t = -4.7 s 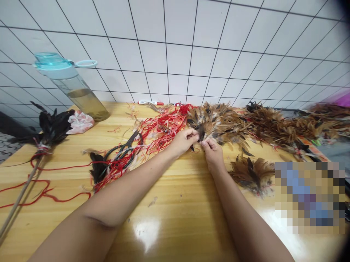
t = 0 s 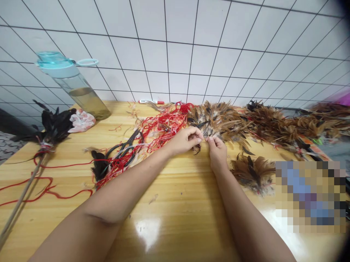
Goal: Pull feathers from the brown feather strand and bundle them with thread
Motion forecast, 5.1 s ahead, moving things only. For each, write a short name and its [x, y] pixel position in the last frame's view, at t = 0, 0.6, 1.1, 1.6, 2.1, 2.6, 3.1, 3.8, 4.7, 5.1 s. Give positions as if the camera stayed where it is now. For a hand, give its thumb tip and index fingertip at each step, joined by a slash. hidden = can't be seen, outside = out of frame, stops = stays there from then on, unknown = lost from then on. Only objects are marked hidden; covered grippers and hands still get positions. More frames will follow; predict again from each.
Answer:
small bunch of brown and dark feathers: [208, 130] [207, 130] [205, 131] [205, 132] [202, 133] [200, 132] [200, 133] [209, 129] [202, 132] [200, 134]
left hand: [200, 140]/[201, 141] [174, 154]/[177, 152] [183, 138]/[181, 138] [184, 136]/[185, 138] [201, 139]/[198, 141] [200, 138]/[197, 138] [199, 141]/[195, 141] [181, 130]/[183, 131] [198, 135]/[197, 134] [199, 139]/[196, 139]
right hand: [209, 137]/[205, 140] [208, 137]/[205, 140] [207, 138]/[204, 141] [206, 137]/[203, 141] [204, 138]/[202, 144] [199, 141]/[199, 146] [199, 141]/[200, 147] [207, 137]/[204, 140] [203, 139]/[201, 143] [199, 141]/[199, 146]

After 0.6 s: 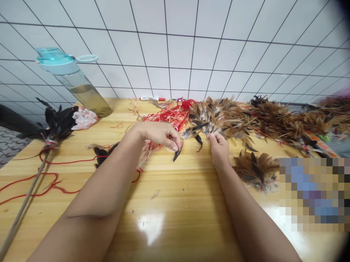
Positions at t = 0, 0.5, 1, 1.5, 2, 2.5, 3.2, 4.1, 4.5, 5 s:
small bunch of brown and dark feathers: [209, 127] [207, 128] [207, 128] [204, 130] [202, 129] [202, 130] [211, 126] [204, 129] [202, 130] [201, 131]
left hand: [175, 151]/[178, 149] [184, 134]/[183, 135] [186, 132]/[186, 135] [203, 136]/[200, 137] [202, 135]/[199, 134] [201, 137]/[197, 137] [183, 126]/[185, 127] [200, 132]/[199, 131] [201, 136]/[198, 136] [202, 138]/[196, 138]
right hand: [211, 134]/[207, 137] [209, 134]/[206, 138] [208, 134]/[205, 138] [206, 135]/[204, 141] [201, 138]/[201, 143] [201, 138]/[202, 143] [209, 134]/[206, 137] [205, 136]/[203, 140] [201, 138]/[201, 143] [199, 140]/[199, 146]

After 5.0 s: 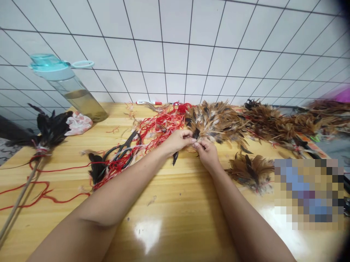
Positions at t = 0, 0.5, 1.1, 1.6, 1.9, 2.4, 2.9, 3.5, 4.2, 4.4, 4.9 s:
small bunch of brown and dark feathers: [197, 135] [214, 128] [234, 128] [228, 128] [224, 127] [213, 129] stops
left hand: [198, 142]/[192, 141] [196, 136]/[198, 135] [207, 137]/[210, 137] [203, 125]/[202, 126] [205, 124]/[200, 124] [209, 131]/[205, 125] [209, 134]/[208, 128] [211, 135]/[208, 135] [209, 137]/[211, 136] [210, 138]/[213, 137] [210, 136]/[209, 136]
right hand: [195, 143]/[196, 150] [209, 135]/[205, 137] [231, 132]/[225, 135] [225, 133]/[220, 137] [220, 134]/[216, 137] [211, 136]/[209, 140] [209, 137]/[208, 141] [209, 137]/[208, 142] [213, 139]/[210, 143] [215, 140]/[212, 144] [210, 139]/[208, 140]

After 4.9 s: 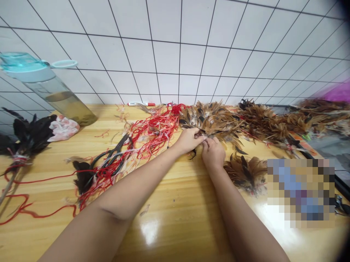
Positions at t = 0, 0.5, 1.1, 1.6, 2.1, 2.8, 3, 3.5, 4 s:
small bunch of brown and dark feathers: [207, 133] [201, 132] [201, 132] [201, 132] [210, 125] [217, 126] [218, 127] [208, 131] [207, 131]
left hand: [204, 138]/[204, 137] [203, 136]/[200, 136] [203, 138]/[202, 136] [205, 141]/[204, 136] [198, 130]/[199, 128] [197, 132]/[198, 133] [196, 134]/[199, 135] [200, 137]/[200, 139] [199, 137]/[199, 139]
right hand: [205, 141]/[203, 142] [202, 139]/[200, 139] [199, 140]/[197, 141] [199, 141]/[198, 143] [209, 137]/[210, 141] [211, 135]/[215, 138] [214, 133]/[215, 139] [210, 137]/[206, 142] [209, 138]/[204, 142]

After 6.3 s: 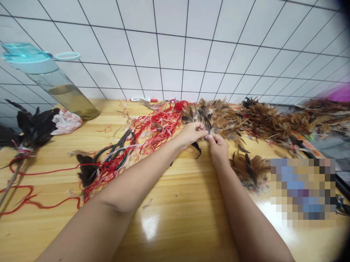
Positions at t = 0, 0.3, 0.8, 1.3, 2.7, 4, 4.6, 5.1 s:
small bunch of brown and dark feathers: [208, 127] [209, 127] [217, 125] [213, 125] [210, 126] [209, 126] [211, 124] [212, 125]
left hand: [208, 133]/[206, 134] [208, 135]/[206, 133] [199, 135]/[204, 136] [202, 123]/[201, 122] [207, 137]/[206, 130] [212, 135]/[205, 133] [197, 125]/[196, 125] [194, 137]/[193, 138]
right hand: [209, 135]/[206, 138] [207, 135]/[206, 140] [216, 132]/[212, 137] [212, 133]/[209, 138] [209, 135]/[207, 139] [207, 136]/[205, 141] [210, 133]/[208, 139] [210, 133]/[208, 139]

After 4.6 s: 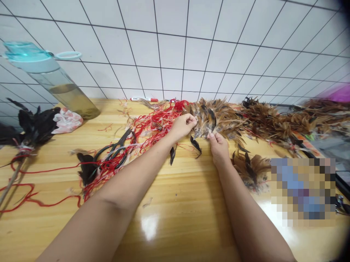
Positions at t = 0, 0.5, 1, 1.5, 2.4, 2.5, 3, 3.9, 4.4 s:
small bunch of brown and dark feathers: [211, 124] [212, 125] [210, 125] [209, 126] [207, 128] [207, 127] [211, 124] [218, 124] hidden
left hand: [197, 124]/[196, 124] [194, 136]/[194, 137] [206, 130]/[201, 130] [207, 133]/[203, 132] [209, 138]/[205, 140] [210, 137]/[203, 138] [212, 134]/[209, 133] [200, 133]/[200, 135] [204, 136]/[201, 136]
right hand: [210, 133]/[208, 138] [210, 133]/[208, 138] [209, 133]/[206, 138] [205, 135]/[203, 138] [202, 137]/[202, 144] [202, 137]/[200, 143] [209, 133]/[208, 140] [218, 129]/[214, 137] unknown

